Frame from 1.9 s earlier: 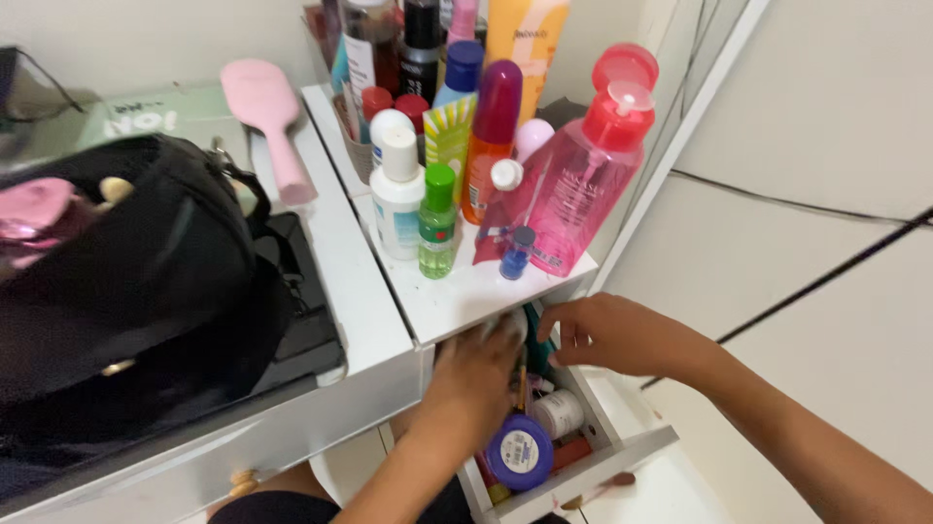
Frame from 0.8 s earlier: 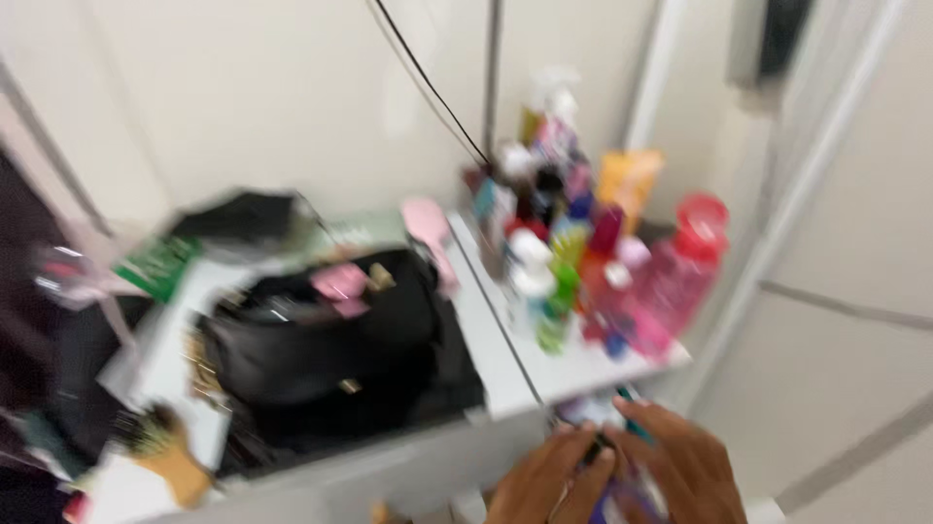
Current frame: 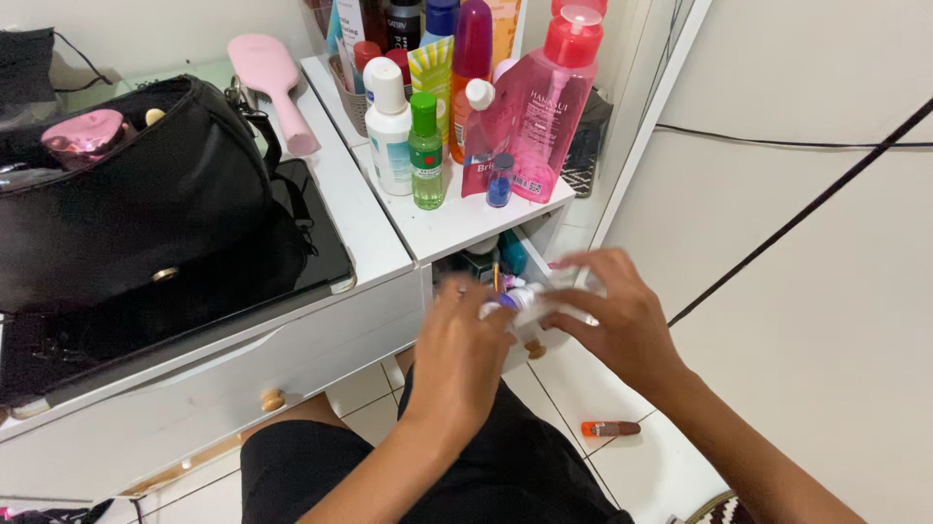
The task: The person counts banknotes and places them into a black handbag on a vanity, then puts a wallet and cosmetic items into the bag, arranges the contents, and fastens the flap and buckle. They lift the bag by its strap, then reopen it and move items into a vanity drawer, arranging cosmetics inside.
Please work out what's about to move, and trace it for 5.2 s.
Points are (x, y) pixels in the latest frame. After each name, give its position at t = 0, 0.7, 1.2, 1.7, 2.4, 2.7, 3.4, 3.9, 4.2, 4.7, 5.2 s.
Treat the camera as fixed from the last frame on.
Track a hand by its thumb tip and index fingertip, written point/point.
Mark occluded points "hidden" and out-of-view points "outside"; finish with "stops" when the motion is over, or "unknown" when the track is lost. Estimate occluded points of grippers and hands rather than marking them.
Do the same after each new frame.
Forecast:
small white drawer with wooden knob: (516, 301) (494, 261) (494, 261) hidden hidden hidden hidden hidden hidden hidden hidden
black leather handbag: (128, 207) (128, 207) (128, 207) (152, 259) (119, 246) (110, 251) (95, 253) (99, 253) (110, 258) (88, 267) (105, 262)
left hand: (505, 340)/(506, 301) (469, 275)/(433, 180) (200, 209)/(45, 88) outside (16, 278)/outside (42, 279)/outside (42, 270)/outside (9, 262)/outside outside outside outside
right hand: (546, 323)/(542, 295) (502, 261)/(527, 188) (336, 245)/(318, 177) (160, 169)/(167, 159) (134, 154)/(141, 97) (93, 154)/(115, 119) outside outside outside outside/(12, 221) (74, 237)/(78, 241)

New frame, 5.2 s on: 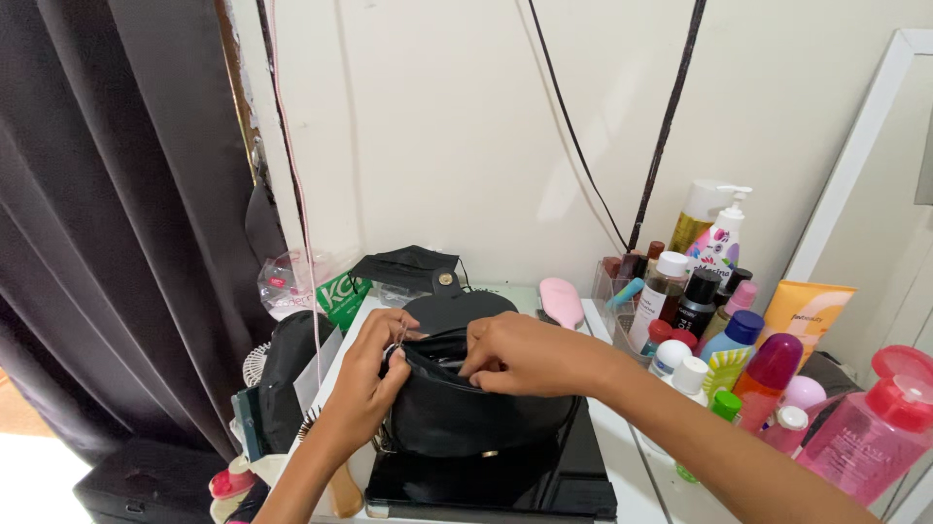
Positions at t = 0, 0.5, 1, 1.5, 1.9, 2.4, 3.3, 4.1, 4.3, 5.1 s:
black leather handbag: (478, 400) (475, 396) (474, 399) (472, 400) (476, 396) (476, 387) (490, 381) (489, 378) (475, 369) (484, 380)
left hand: (403, 353)/(406, 341) (394, 356)/(408, 342) (397, 351)/(402, 332) (406, 351)/(404, 341) (406, 350)/(404, 341) (392, 344)/(391, 337) (501, 350)/(478, 336) (459, 334)/(456, 329) (427, 322)/(434, 319) (458, 382)/(350, 299)
right hand: (481, 383)/(472, 382) (466, 365)/(460, 364) (410, 339)/(401, 331) (429, 335)/(405, 325) (450, 336)/(427, 327) (493, 336)/(473, 328) (524, 331)/(508, 318) (545, 324)/(529, 318) (590, 304)/(576, 299) (484, 288)/(479, 258)

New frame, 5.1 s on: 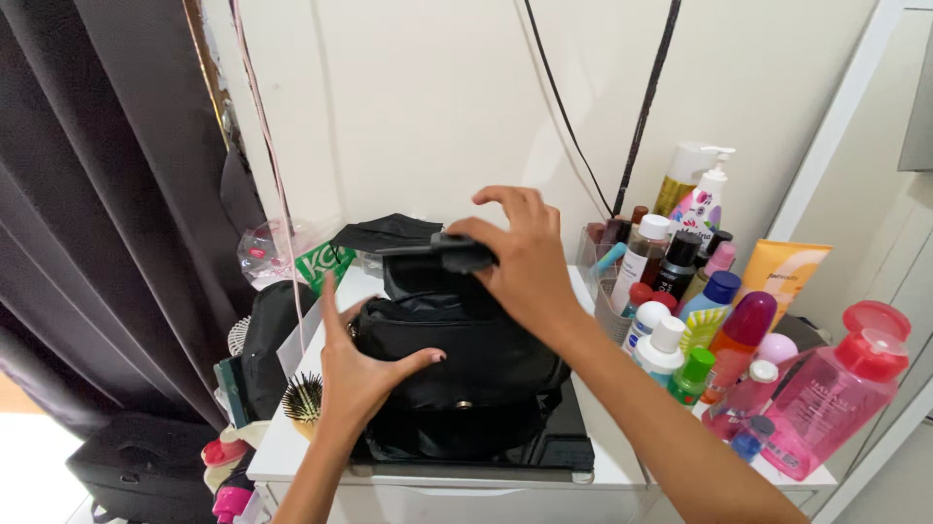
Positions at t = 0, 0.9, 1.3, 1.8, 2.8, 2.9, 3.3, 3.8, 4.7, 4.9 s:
black leather handbag: (459, 349) (462, 353) (471, 323) (457, 314) (454, 259) (456, 255) (454, 256) (453, 233) (442, 243) (443, 239)
left hand: (436, 354)/(324, 274) (398, 403)/(361, 293) (420, 338)/(413, 310) (382, 305)/(404, 305) (360, 265)/(381, 252) (361, 267)/(380, 250) (361, 263)/(391, 249) (441, 279)/(422, 256) (457, 295)/(393, 274) (461, 294)/(402, 270)
right hand: (458, 258)/(452, 226) (511, 419)/(485, 377) (491, 387)/(516, 372) (488, 361)/(488, 355) (467, 331)/(493, 331) (476, 319)/(489, 317) (486, 307)/(487, 311) (482, 281)/(485, 277) (473, 292)/(486, 290) (473, 286)/(489, 285)

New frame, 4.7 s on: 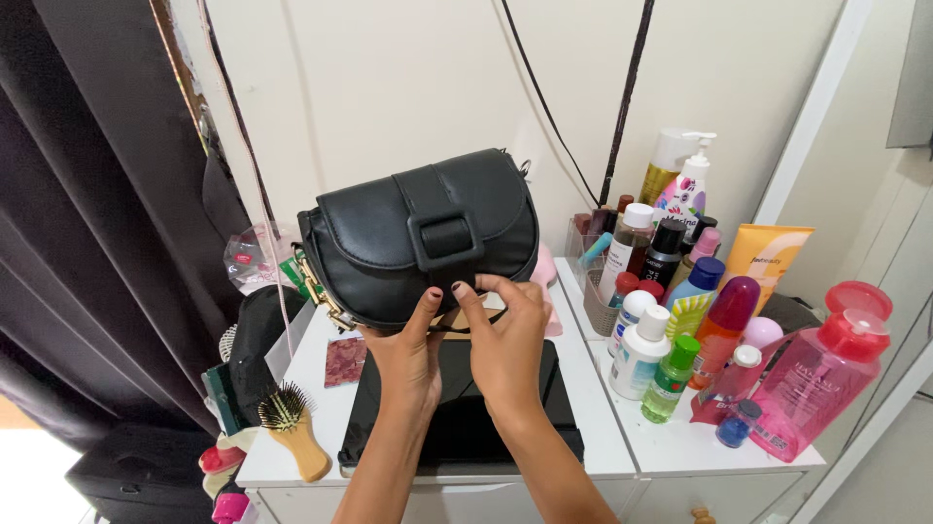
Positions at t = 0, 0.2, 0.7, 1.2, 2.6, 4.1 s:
black leather handbag: (423, 240) (424, 236) (418, 246) (426, 254) (422, 241) (418, 268)
left hand: (440, 292)/(376, 274) (444, 291)/(385, 269) (395, 266)/(368, 262) (415, 253)/(366, 273) (498, 262)/(467, 247) (371, 322)/(400, 285)
right hand: (456, 288)/(469, 286) (455, 282)/(472, 280) (435, 305)/(456, 251) (508, 225)/(500, 221) (510, 241)/(501, 226) (487, 313)/(461, 353)

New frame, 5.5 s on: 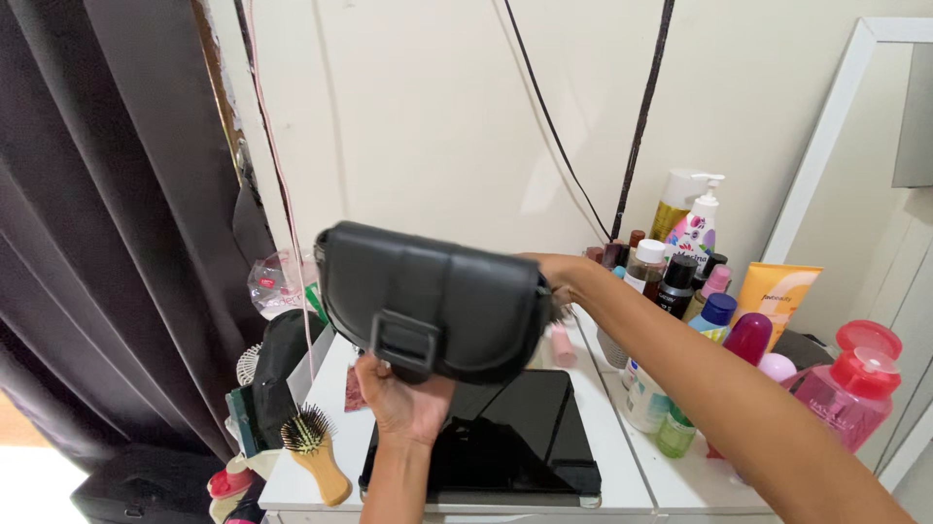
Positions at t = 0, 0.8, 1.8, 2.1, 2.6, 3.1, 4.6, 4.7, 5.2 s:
black leather handbag: (432, 303) (483, 306) (501, 266) (492, 269) (473, 260) (480, 277) (467, 257) (467, 265) (479, 262)
left hand: (377, 347)/(386, 355) (424, 337)/(455, 309) (428, 297)/(466, 256) (415, 303)/(457, 259) (390, 302)/(429, 260) (396, 313)/(443, 287) (426, 299)/(468, 294) (410, 288)/(458, 284) (405, 269)/(433, 265)
right hand: (496, 282)/(489, 290) (467, 118)/(488, 139) (468, 85)/(504, 90) (474, 116)/(486, 111) (451, 107)/(461, 106) (452, 105)/(467, 118) (474, 58)/(466, 57) (479, 45)/(479, 64) (471, 71)/(485, 75)

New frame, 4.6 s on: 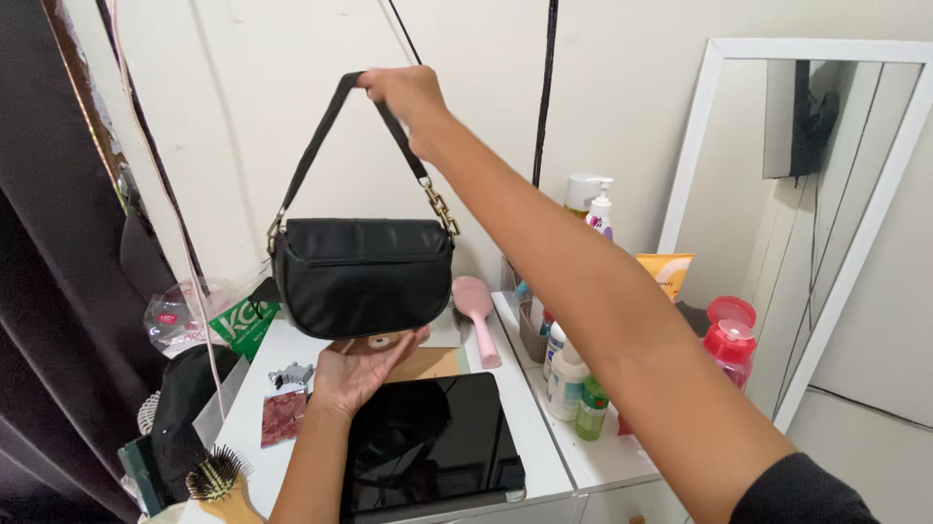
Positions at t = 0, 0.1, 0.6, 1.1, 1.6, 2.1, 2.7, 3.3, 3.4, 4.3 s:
black leather handbag: (363, 277) (364, 284) (377, 280) (378, 301) (370, 330) (348, 337) stops
black tablet with gray cover: (413, 447) (413, 447) (413, 447) (413, 447) (413, 447) (402, 434) (403, 430) (405, 389) (406, 379) (409, 377)
left hand: (350, 321)/(393, 311) (331, 312)/(382, 302) (324, 294)/(356, 286) (327, 328)/(326, 321) (317, 355)/(296, 352) (344, 431)/(309, 436) (325, 426)/(304, 418) (298, 369)/(311, 360) (275, 353)/(307, 348) (315, 414)/(395, 418)
right hand: (367, 81)/(359, 81) (370, 69)/(374, 87) (362, 94)/(378, 97) (362, 131)/(376, 136) (360, 187)/(372, 187) (459, 407)/(487, 371) (469, 416)/(486, 373) (486, 346)/(481, 332) (486, 329)/(484, 312) (500, 330)/(495, 322)

